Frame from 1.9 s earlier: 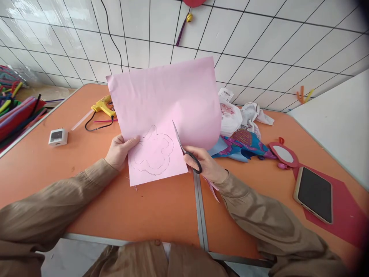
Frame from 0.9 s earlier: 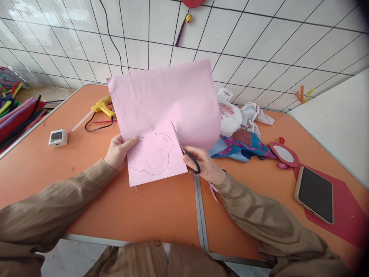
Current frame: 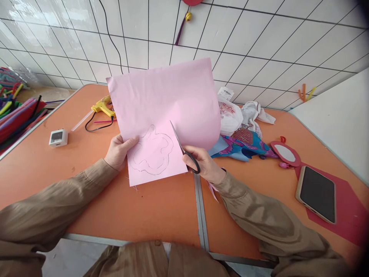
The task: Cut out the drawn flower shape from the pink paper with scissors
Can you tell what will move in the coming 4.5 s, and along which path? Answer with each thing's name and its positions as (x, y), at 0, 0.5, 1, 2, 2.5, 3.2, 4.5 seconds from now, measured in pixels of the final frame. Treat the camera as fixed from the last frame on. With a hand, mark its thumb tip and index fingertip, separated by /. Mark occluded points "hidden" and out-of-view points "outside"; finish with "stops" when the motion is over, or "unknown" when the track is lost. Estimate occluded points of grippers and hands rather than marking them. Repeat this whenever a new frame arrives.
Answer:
pink paper sheet with flower drawing: (163, 116) (163, 117) (163, 117) (163, 117) (163, 118) (163, 118) (183, 108)
black-handled scissors: (183, 151) (183, 151) (184, 151) (184, 152) (185, 151) (184, 152) (211, 142)
left hand: (142, 136)/(139, 135) (142, 137)/(139, 136) (141, 136)/(140, 135) (142, 137)/(140, 135) (142, 137)/(139, 136) (142, 136)/(140, 135) (147, 124)/(146, 122)
right hand: (179, 157)/(179, 161) (179, 157)/(179, 160) (179, 156)/(179, 160) (178, 157)/(178, 161) (178, 156)/(184, 162) (178, 156)/(184, 163) (229, 149)/(206, 154)

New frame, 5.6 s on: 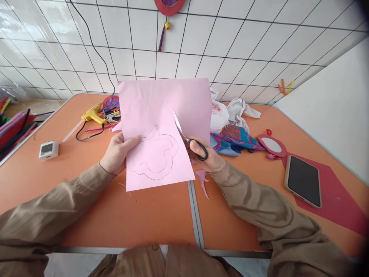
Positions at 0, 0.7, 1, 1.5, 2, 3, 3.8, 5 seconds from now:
pink paper sheet with flower drawing: (163, 127) (166, 124) (166, 124) (174, 111) (170, 122) (170, 124) (173, 119) (175, 123)
black-handled scissors: (187, 141) (189, 142) (188, 142) (192, 144) (192, 145) (194, 141) (193, 139) (192, 153)
left hand: (144, 136)/(143, 134) (147, 140)/(146, 138) (148, 140)/(146, 138) (144, 137)/(141, 134) (144, 134)/(143, 131) (148, 139)/(147, 139) (148, 140)/(146, 139) (146, 149)/(144, 146)
right hand: (188, 140)/(183, 154) (188, 144)/(179, 148) (188, 145)/(177, 146) (201, 152)/(186, 152) (205, 151)/(185, 156) (195, 141)/(182, 150) (199, 146)/(190, 155) (200, 160)/(188, 162)

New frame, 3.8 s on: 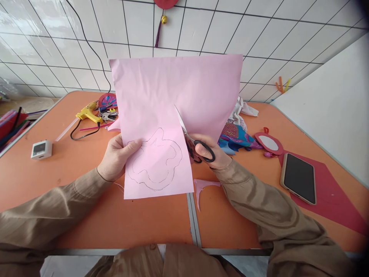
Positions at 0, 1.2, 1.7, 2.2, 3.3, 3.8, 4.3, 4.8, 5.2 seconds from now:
pink paper sheet with flower drawing: (170, 117) (171, 121) (171, 124) (171, 127) (171, 134) (171, 135) stops
black-handled scissors: (189, 138) (189, 152) (189, 153) (189, 156) (190, 160) stops
left hand: (143, 139)/(142, 138) (141, 149)/(140, 146) (142, 149)/(139, 147) (141, 149)/(136, 151) (143, 152)/(139, 155) (144, 153)/(140, 154) (144, 155)/(141, 155) (146, 156)/(143, 157) (146, 157)/(144, 158)
right hand: (195, 145)/(187, 154) (197, 159)/(185, 160) (194, 161)/(186, 162) (193, 164)/(186, 164) (193, 166)/(187, 167) (195, 167)/(189, 169) (194, 168)/(191, 169) (200, 167)/(192, 169) (199, 168)/(189, 167)

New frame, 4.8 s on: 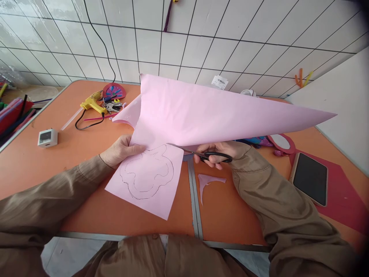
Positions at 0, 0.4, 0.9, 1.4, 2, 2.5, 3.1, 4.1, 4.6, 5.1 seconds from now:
pink paper sheet with flower drawing: (178, 128) (178, 130) (177, 128) (177, 127) (176, 128) (177, 129) (175, 129) (161, 130) (161, 122) (168, 131)
black-handled scissors: (199, 154) (197, 154) (195, 152) (194, 153) (193, 155) (193, 155) (193, 156) (210, 148) (224, 137) (209, 141)
left hand: (151, 148)/(147, 149) (151, 149)/(148, 150) (148, 150)/(148, 150) (151, 134)/(149, 144) (151, 134)/(152, 141) (151, 136)/(152, 143) (152, 137)/(152, 144) (140, 121)/(142, 124) (147, 102)/(148, 107) (150, 116)/(147, 120)
right hand: (206, 161)/(197, 163) (205, 162)/(194, 161) (200, 161)/(190, 158) (201, 160)/(190, 161) (197, 163)/(191, 163) (195, 164)/(190, 163) (195, 166)/(191, 164) (222, 156)/(207, 157) (243, 144)/(212, 147) (226, 150)/(202, 152)

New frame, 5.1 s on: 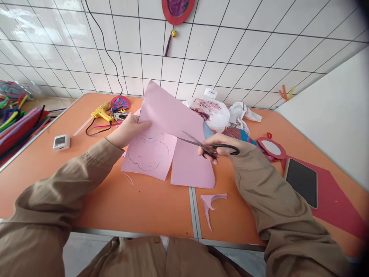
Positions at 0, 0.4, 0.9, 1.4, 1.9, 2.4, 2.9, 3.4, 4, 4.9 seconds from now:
pink paper sheet with flower drawing: (169, 137) (163, 138) (163, 142) (163, 143) (162, 141) (173, 135) (183, 93) (188, 92) (177, 105) (176, 104)
black-handled scissors: (205, 146) (201, 144) (202, 141) (199, 138) (225, 110) (197, 72) (233, 38) (248, 38) (255, 58) (189, 121)
left hand: (153, 124)/(150, 127) (142, 125)/(144, 127) (148, 123)/(150, 124) (147, 126)/(150, 130) (146, 122)/(149, 126) (160, 118)/(157, 127) (119, 116)/(131, 115) (148, 97)/(149, 93) (145, 107)/(143, 104) (147, 111)/(145, 101)
right hand: (218, 153)/(199, 156) (212, 149)/(196, 154) (215, 146)/(196, 151) (214, 145)/(192, 147) (219, 134)/(203, 117) (185, 92)/(189, 76) (209, 59)/(221, 41) (225, 58)/(231, 45) (234, 72)/(235, 65) (195, 126)/(184, 132)

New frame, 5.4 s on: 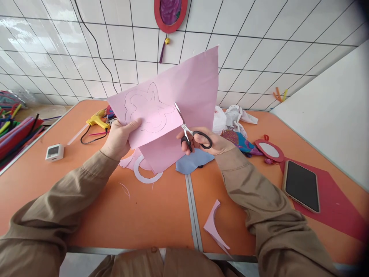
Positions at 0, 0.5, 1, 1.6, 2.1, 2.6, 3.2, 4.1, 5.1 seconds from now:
black-handled scissors: (186, 129) (189, 128) (191, 128) (192, 128) (191, 130) (192, 131) (196, 134) (198, 134) (199, 133)
left hand: (144, 118)/(142, 111) (144, 120)/(142, 109) (145, 121)/(143, 108) (145, 119)/(143, 107) (145, 121)/(144, 110) (147, 122)/(146, 112) (149, 124)/(149, 116) (150, 125)/(150, 117) (152, 127)/(151, 120)
right hand: (195, 135)/(182, 140) (194, 137)/(183, 138) (193, 133)/(187, 140) (190, 134)/(188, 139) (184, 136)/(184, 134) (184, 137)/(185, 136) (196, 140)/(187, 138) (192, 137)/(184, 136) (199, 138)/(189, 142)

